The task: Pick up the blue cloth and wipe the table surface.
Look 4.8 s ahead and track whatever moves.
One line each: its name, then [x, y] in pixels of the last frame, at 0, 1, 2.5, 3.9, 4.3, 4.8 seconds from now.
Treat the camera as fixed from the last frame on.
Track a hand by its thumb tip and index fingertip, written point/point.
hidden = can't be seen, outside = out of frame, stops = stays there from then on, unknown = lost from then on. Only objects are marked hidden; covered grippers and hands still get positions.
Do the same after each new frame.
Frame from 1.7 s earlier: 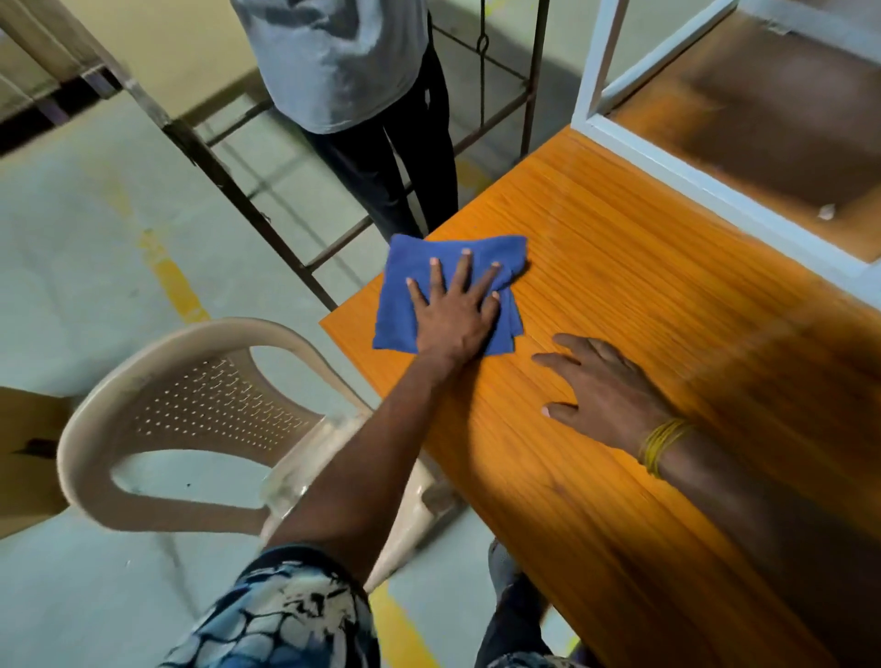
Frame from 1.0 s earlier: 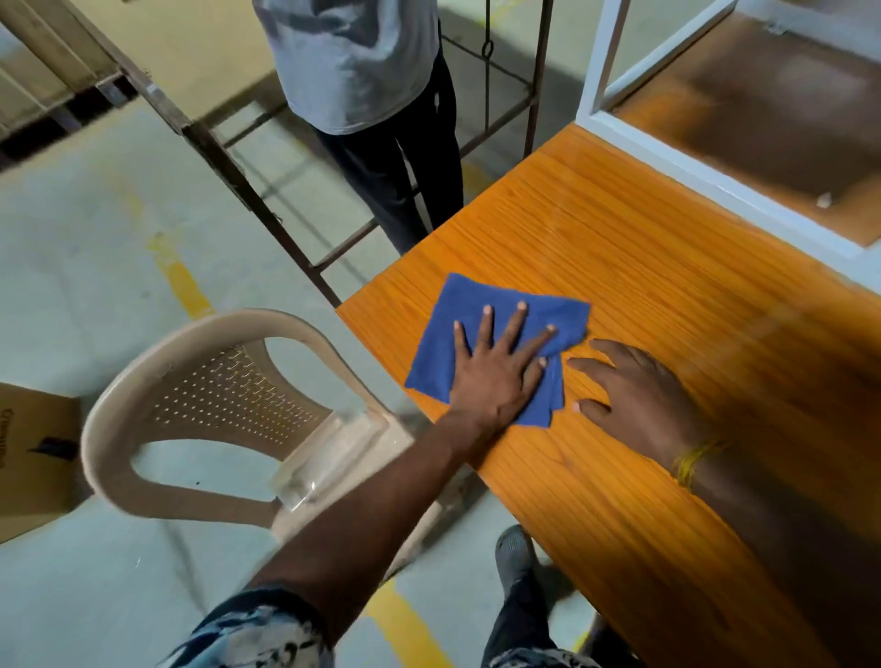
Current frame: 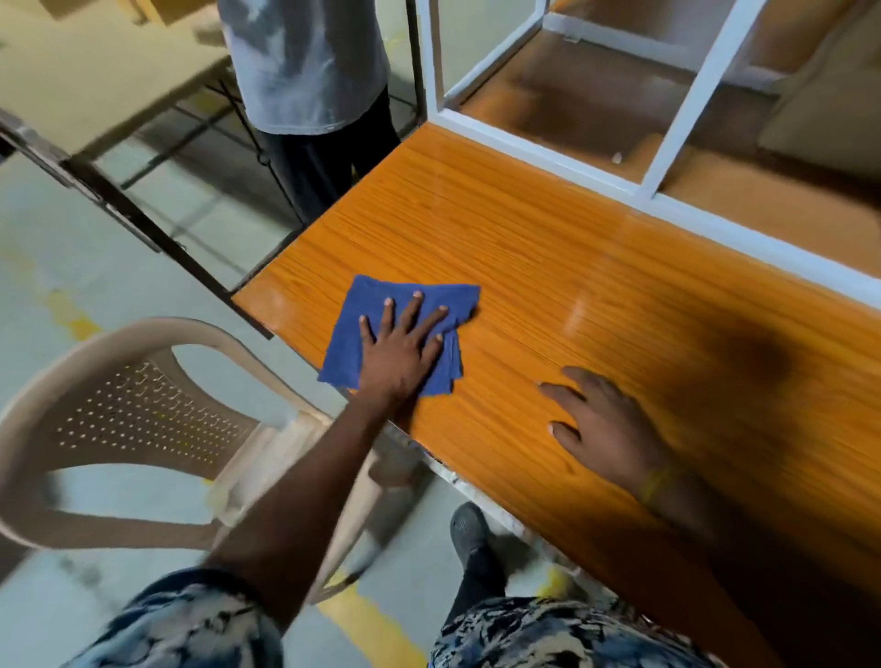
blue cloth: [399, 335] [520, 459] [670, 529] [701, 545] [803, 662] outside
left hand: [438, 337]/[439, 306] [551, 482]/[568, 445] [723, 569]/[740, 523] [743, 596]/[770, 560] outside outside
right hand: [552, 422]/[546, 380] [726, 576]/[720, 519] [797, 650]/[778, 589] outside outside outside

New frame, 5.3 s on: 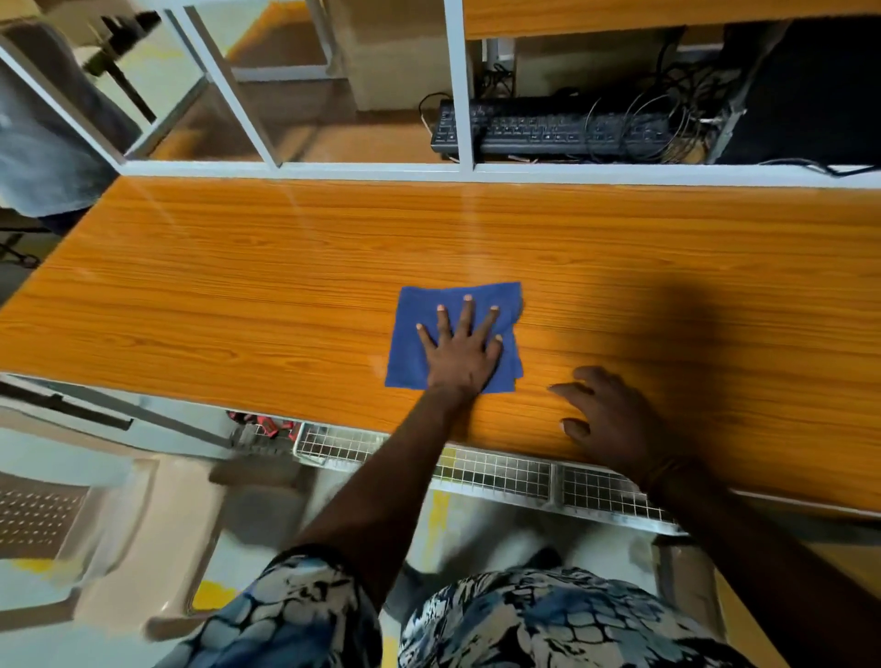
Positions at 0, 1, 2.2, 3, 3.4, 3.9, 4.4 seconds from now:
blue cloth: [456, 337] [461, 382] [611, 355] [632, 379] [661, 407] [687, 404] [657, 327]
left hand: [498, 339]/[492, 307] [490, 399]/[507, 372] [657, 370]/[662, 336] [560, 342]/[565, 333] [579, 355]/[585, 335] [578, 374]/[596, 352] [546, 375]/[558, 355]
right hand: [566, 430]/[559, 395] [622, 451]/[624, 414] [657, 456]/[646, 430] [587, 356]/[653, 332] [639, 395]/[657, 387] [649, 374]/[676, 363] [631, 311]/[647, 296]

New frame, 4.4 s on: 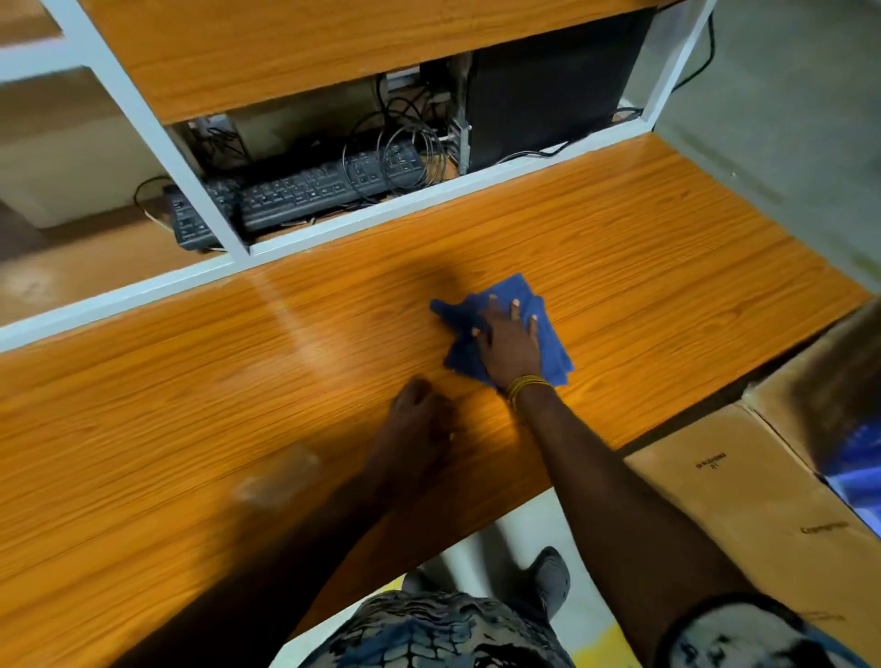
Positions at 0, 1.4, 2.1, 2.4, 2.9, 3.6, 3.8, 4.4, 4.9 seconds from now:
blue cloth: [507, 333] [671, 383] [702, 323] [699, 345] [620, 306] [430, 506] outside outside hidden
left hand: [448, 436]/[447, 409] [509, 408]/[504, 385] [606, 362]/[597, 337] [603, 365]/[596, 334] [605, 412]/[590, 384] outside outside unknown
right hand: [481, 330]/[484, 309] [654, 378]/[634, 372] [681, 306]/[684, 295] [684, 338]/[679, 325] [601, 298]/[606, 284] [404, 551]/[388, 510] outside unknown

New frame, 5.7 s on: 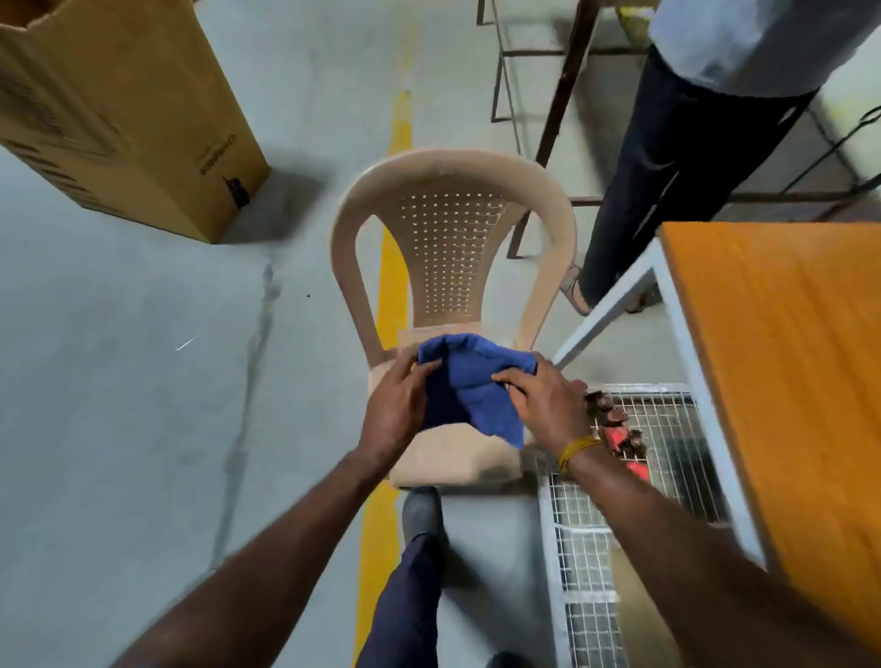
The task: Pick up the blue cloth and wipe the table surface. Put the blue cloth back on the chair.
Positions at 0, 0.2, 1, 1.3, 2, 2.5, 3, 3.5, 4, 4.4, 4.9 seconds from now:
blue cloth: [472, 383] [454, 352] [450, 348] [447, 347] [447, 347] hidden hidden hidden hidden hidden hidden
left hand: [426, 375]/[447, 367] [419, 351]/[428, 335] [422, 347]/[423, 341] [469, 372]/[474, 363] outside unknown
right hand: [511, 389]/[498, 380] [490, 361]/[474, 354] [484, 349]/[479, 336] [495, 393]/[492, 383] outside unknown

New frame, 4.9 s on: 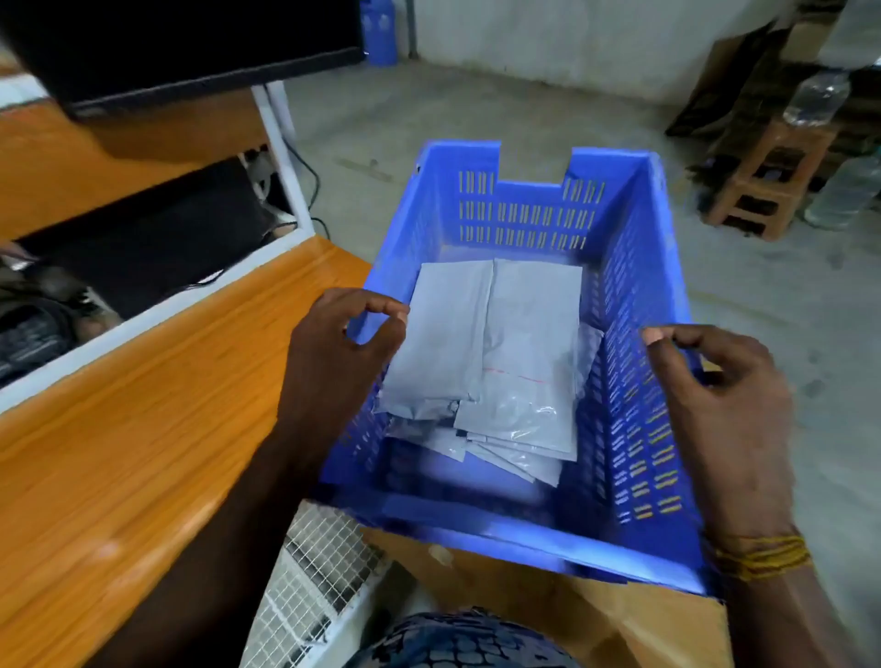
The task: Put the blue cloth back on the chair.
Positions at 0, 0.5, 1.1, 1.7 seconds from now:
blue plastic crate with packets: [516, 361] [325, 324] [281, 322] [285, 318]
left hand: [392, 321]/[403, 313] [188, 329]/[200, 325] [168, 318]/[166, 317] [201, 313]/[190, 308]
right hand: [655, 336]/[649, 336] [406, 251]/[405, 258] [316, 250]/[322, 260] [314, 264]/[314, 257]

